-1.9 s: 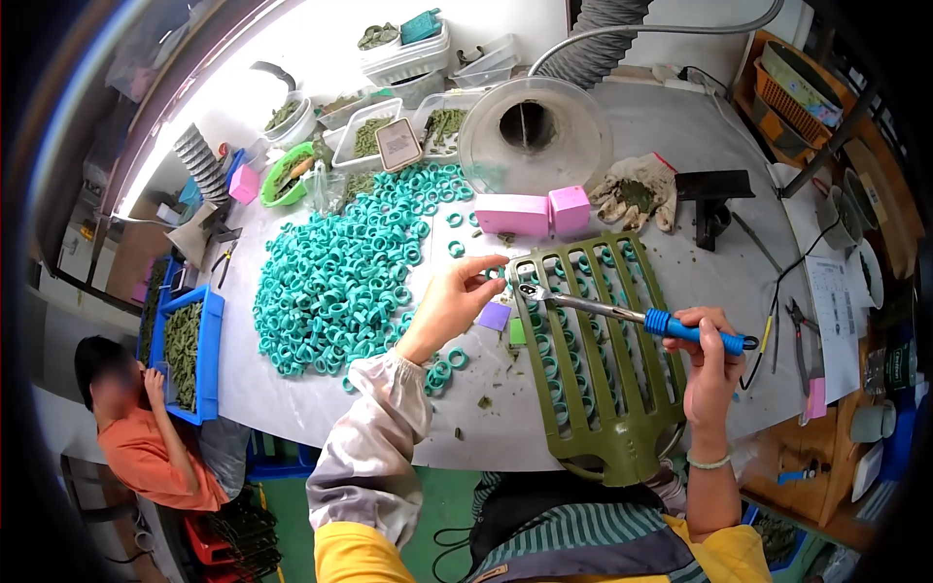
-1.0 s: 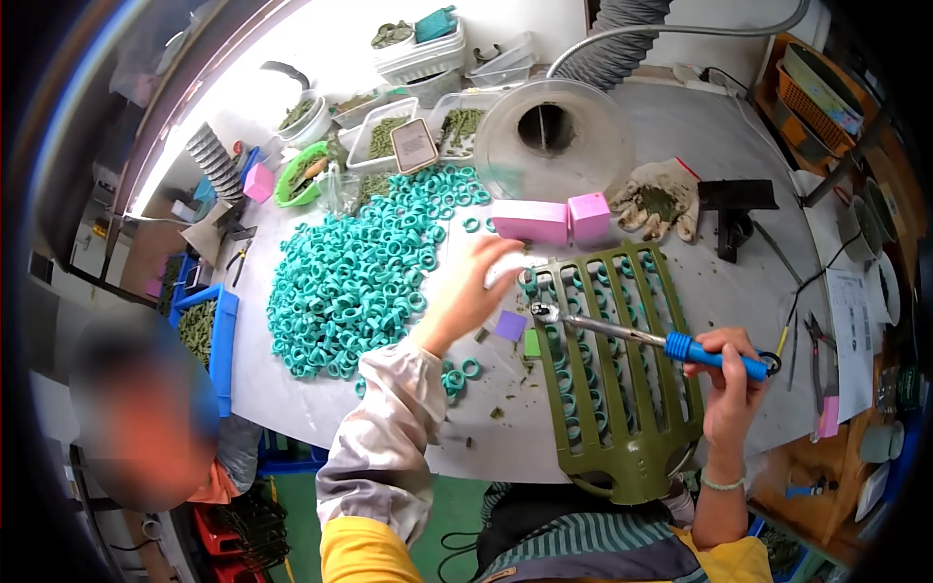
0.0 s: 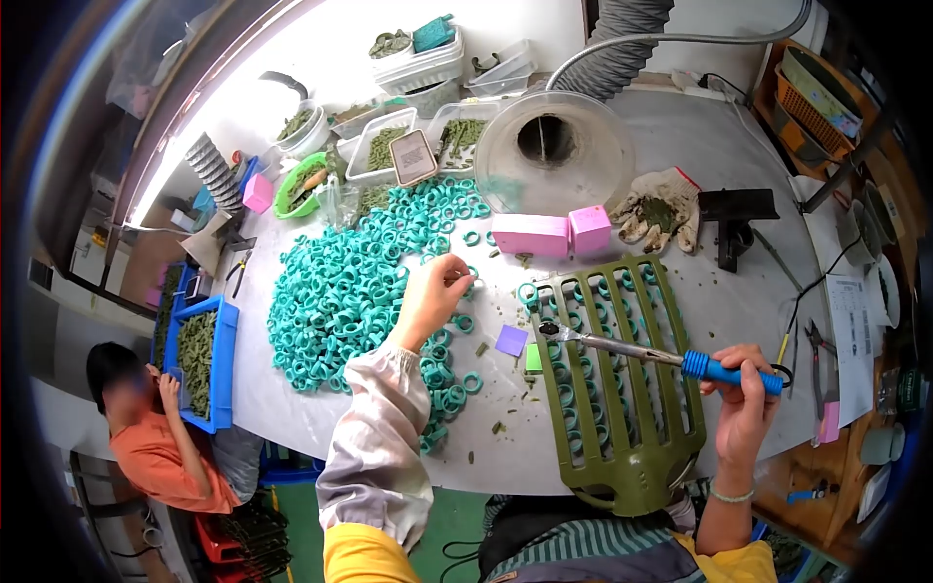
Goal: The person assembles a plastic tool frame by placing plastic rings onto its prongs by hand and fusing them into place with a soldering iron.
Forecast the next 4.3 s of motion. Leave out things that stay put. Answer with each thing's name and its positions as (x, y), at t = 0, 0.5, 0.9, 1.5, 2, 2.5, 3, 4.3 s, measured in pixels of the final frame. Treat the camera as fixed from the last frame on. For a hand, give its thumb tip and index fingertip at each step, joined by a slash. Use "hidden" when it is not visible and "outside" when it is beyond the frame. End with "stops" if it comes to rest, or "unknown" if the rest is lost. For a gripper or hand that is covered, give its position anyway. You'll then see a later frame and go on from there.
blue-handled soldering iron: (679, 361) (678, 345) (675, 338) (690, 360) (702, 361) (701, 337) (715, 352) (723, 329)
teal plastic ring: (472, 273) (548, 282) stops
teal plastic ring: hidden hidden hidden (456, 290) (492, 285) (580, 280) stops
left hand: (468, 280)/(465, 268) (548, 295)/(557, 270) (559, 294)/(566, 273) (449, 292)/(453, 281) (487, 293)/(489, 286) (585, 290)/(589, 266) (543, 265)/(546, 248) (615, 285)/(622, 260)
right hand: (746, 363)/(726, 365) (741, 355)/(720, 355) (734, 348)/(716, 347) (754, 364)/(733, 364) (767, 366)/(746, 368) (754, 349)/(737, 348) (775, 354)/(755, 356) (772, 343)/(756, 342)

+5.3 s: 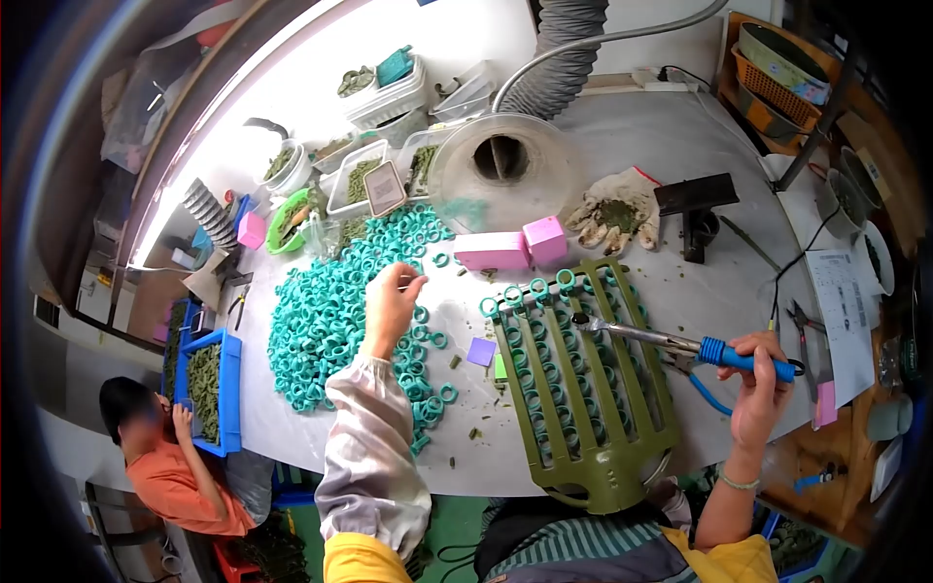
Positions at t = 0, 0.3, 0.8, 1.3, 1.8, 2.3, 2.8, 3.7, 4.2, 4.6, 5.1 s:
blue-handled soldering iron: (697, 347) (714, 335) (700, 318) (714, 345) (715, 350) (736, 329) (731, 318) (695, 354) (619, 355) (602, 352) (625, 372)
teal plastic ring: (417, 270) (572, 280) (593, 273) stops
teal plastic ring: hidden hidden hidden hidden (396, 255) (607, 271) (624, 266) (615, 262) stops
teal plastic ring: hidden hidden hidden hidden hidden hidden hidden (416, 301) (478, 335) (496, 333) (489, 330)
left hand: (424, 279)/(417, 273) (569, 290)/(579, 271) (597, 280)/(603, 260) (418, 290)/(422, 285) (415, 274)/(408, 267) (606, 280)/(617, 257) (620, 273)/(631, 253) (417, 304)/(422, 292) (480, 350)/(487, 327) (495, 345)/(500, 324) (408, 351)/(400, 326)
right hand: (760, 350)/(742, 352) (772, 343)/(753, 342) (753, 329)/(737, 330) (775, 347)/(757, 352) (778, 352)/(759, 357) (789, 339)/(772, 338) (782, 328)/(765, 329) (761, 353)/(742, 359) (684, 347)/(665, 350) (665, 345)/(645, 350) (695, 358)/(675, 366)

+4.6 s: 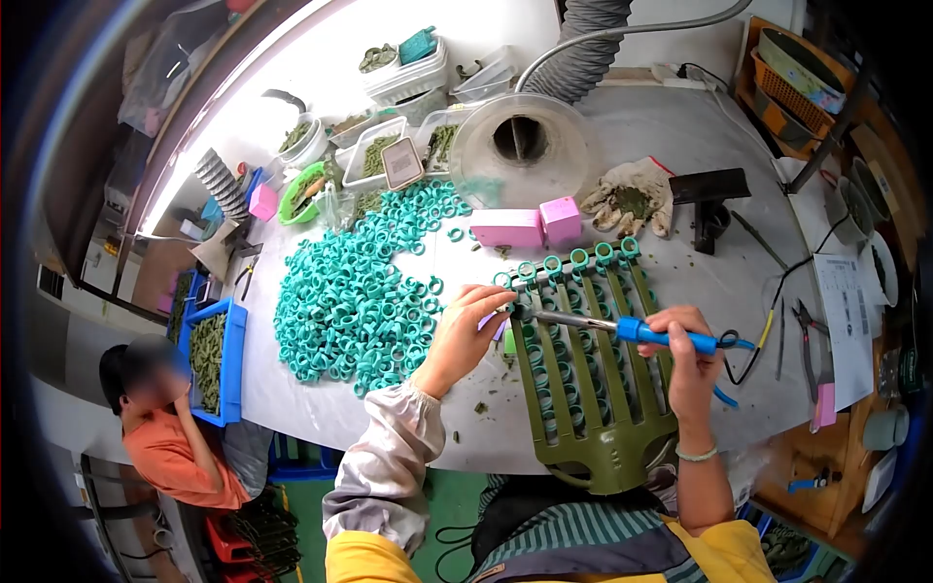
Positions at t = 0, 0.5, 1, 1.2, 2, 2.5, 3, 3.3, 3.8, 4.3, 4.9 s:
blue-handled soldering iron: (615, 326) (637, 347) (644, 351) (643, 348) (629, 349) (643, 364) (648, 369) (650, 372) (642, 373) (652, 386) (655, 393)
teal plastic ring: hidden (449, 313) (448, 311) (454, 322) (510, 330) stops
teal plastic ring: hidden hidden hidden hidden hidden hidden (437, 336) (450, 347) (512, 351) stops
left hand: (508, 317)/(514, 297) (418, 323)/(412, 297) (438, 316)/(447, 302) (460, 332)/(465, 315) (507, 340)/(516, 318) (463, 325)/(465, 306) (435, 339)/(443, 325) (458, 358)/(460, 340) (513, 366)/(520, 344) (504, 360)/(509, 339) (443, 356)/(437, 353)
right hand: (676, 323)/(657, 327) (705, 337)/(686, 344) (715, 344)/(693, 348) (712, 341)/(692, 346) (691, 343)/(673, 346) (711, 353)/(691, 360) (717, 359)/(696, 367) (720, 361)/(699, 369) (707, 364)/(689, 369) (717, 371)/(698, 379) (721, 382)/(703, 389)

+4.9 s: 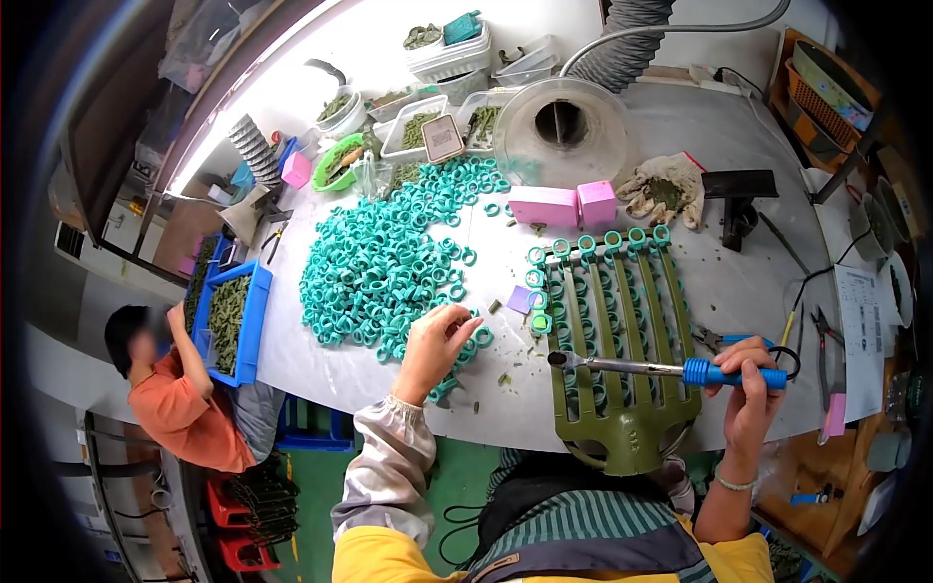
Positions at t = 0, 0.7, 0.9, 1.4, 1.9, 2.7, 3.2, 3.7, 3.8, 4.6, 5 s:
blue-handled soldering iron: (681, 370) (673, 369) (667, 368) (690, 386) (689, 388) (696, 404) (700, 405) (680, 409) (676, 408) (714, 363) (674, 303)
teal plastic ring: (472, 316) (545, 351) stops
teal plastic ring: hidden hidden hidden (484, 338) (484, 338) (486, 337) (484, 349) (553, 403) (556, 402) (549, 399) (549, 399)
teal plastic ring: hidden hidden hidden hidden hidden hidden hidden hidden hidden (491, 309) (563, 275)
left hand: (473, 324)/(467, 321) (548, 362)/(554, 339) (552, 363)/(558, 341) (449, 342)/(438, 343) (536, 387)/(547, 366) (484, 342)/(493, 323) (486, 364)/(490, 340) (547, 416)/(562, 396) (549, 415)/(564, 396) (494, 322)/(500, 300) (560, 284)/(572, 264)
right hand: (745, 364)/(727, 370) (737, 363)/(718, 368) (729, 363)/(713, 369) (755, 375)/(738, 383) (754, 379)/(735, 386) (761, 388)/(742, 400) (767, 391)/(748, 403) (743, 392)/(726, 403) (741, 392)/(725, 403) (777, 361)/(761, 367) (732, 308)/(714, 310)

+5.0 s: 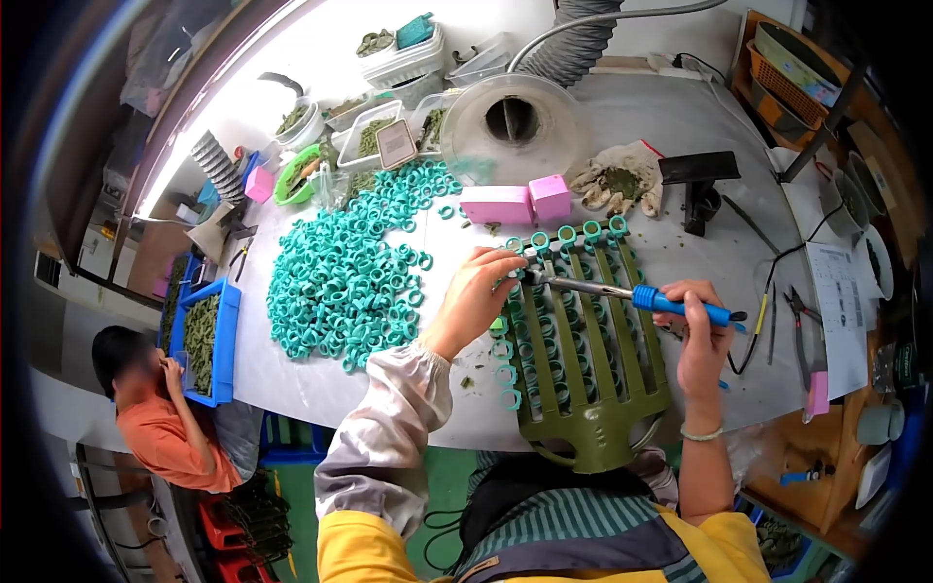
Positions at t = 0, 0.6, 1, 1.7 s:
blue-handled soldering iron: (630, 294) (653, 309) (655, 312) (633, 312)
teal plastic ring: hidden (426, 253) (423, 261) (522, 291)
left hand: (514, 283)/(524, 262) (428, 256)/(428, 244) (422, 266)/(429, 253) (522, 302)/(530, 281)
right hand: (692, 295)/(673, 299) (721, 301)/(701, 308) (723, 304)/(703, 312) (698, 311)/(681, 315)

